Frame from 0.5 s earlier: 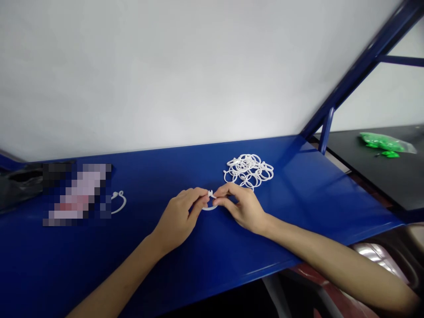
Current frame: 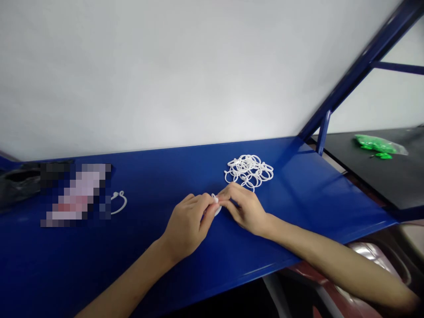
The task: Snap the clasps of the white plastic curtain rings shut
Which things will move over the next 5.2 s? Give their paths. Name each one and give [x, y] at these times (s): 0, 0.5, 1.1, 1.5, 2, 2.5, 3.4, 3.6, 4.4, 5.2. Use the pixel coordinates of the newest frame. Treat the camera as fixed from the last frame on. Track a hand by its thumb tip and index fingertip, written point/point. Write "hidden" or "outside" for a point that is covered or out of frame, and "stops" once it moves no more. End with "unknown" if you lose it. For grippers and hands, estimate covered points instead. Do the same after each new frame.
white plastic curtain ring: [215, 205] [213, 205] [258, 169] hidden hidden hidden hidden hidden hidden hidden
white plastic curtain ring: [119, 202] [119, 202] [132, 197] [139, 194] [148, 191] [195, 193] [210, 206] [224, 192] [266, 167] hidden
left hand: [214, 204]/[214, 211] [209, 200]/[210, 210] [154, 181]/[162, 169] [126, 193]/[134, 182] [143, 187]/[156, 178] [185, 188]/[183, 192] [204, 201]/[209, 206] [209, 198]/[213, 191] [197, 193]/[194, 178] [195, 195]/[193, 179]
right hand: [221, 200]/[218, 205] [221, 203]/[218, 208] [255, 166]/[257, 170] [260, 169]/[262, 173] [253, 165]/[257, 170] [211, 207]/[216, 200] [218, 207]/[215, 211] [229, 185]/[226, 188] [252, 162]/[253, 159] [209, 227]/[204, 206]

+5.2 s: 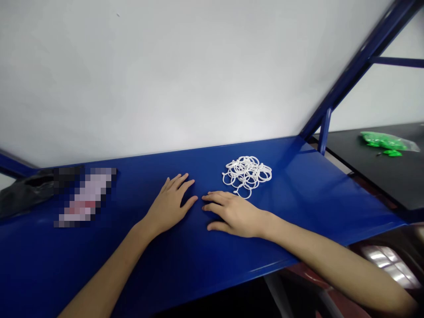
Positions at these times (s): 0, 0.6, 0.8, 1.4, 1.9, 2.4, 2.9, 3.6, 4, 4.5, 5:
white plastic curtain ring: hidden hidden [221, 180] [216, 187] [212, 189] [212, 189] [209, 188] [210, 188] [204, 192] [201, 193] [203, 196]
white plastic curtain ring: hidden hidden hidden hidden hidden hidden hidden [222, 180] [222, 179] [206, 191] [206, 193]
left hand: [195, 196]/[193, 181] [196, 196]/[194, 181] [196, 196]/[194, 182] [195, 196]/[194, 181] [196, 196]/[194, 181] [195, 196]/[194, 181] [204, 201]/[209, 195] [212, 196]/[213, 195] [204, 200]/[207, 199] [203, 199]/[203, 185] [203, 200]/[202, 202]
right hand: [206, 228]/[203, 207] [225, 184]/[231, 160] [225, 183]/[232, 158] [225, 185]/[233, 159] [222, 187]/[230, 163] [221, 188]/[220, 175] [219, 197]/[213, 200] [225, 184]/[220, 182] [225, 182]/[224, 184] [209, 198]/[209, 198] [209, 201]/[209, 201]

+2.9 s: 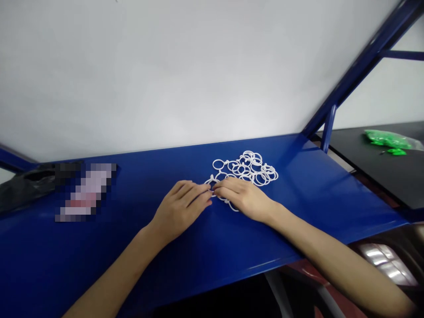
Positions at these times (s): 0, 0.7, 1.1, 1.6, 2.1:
white plastic curtain ring: [211, 185] [212, 185] [205, 189] [202, 190] [204, 193]
white plastic curtain ring: hidden [223, 177] [224, 176] [207, 188] [207, 190]
left hand: [206, 198]/[210, 192] [213, 193]/[214, 193] [205, 197]/[208, 196] [204, 196]/[204, 182] [205, 196]/[203, 198]
right hand: [221, 194]/[214, 197] [227, 181]/[222, 179] [227, 179]/[226, 181] [210, 195]/[210, 195] [210, 198]/[211, 198]

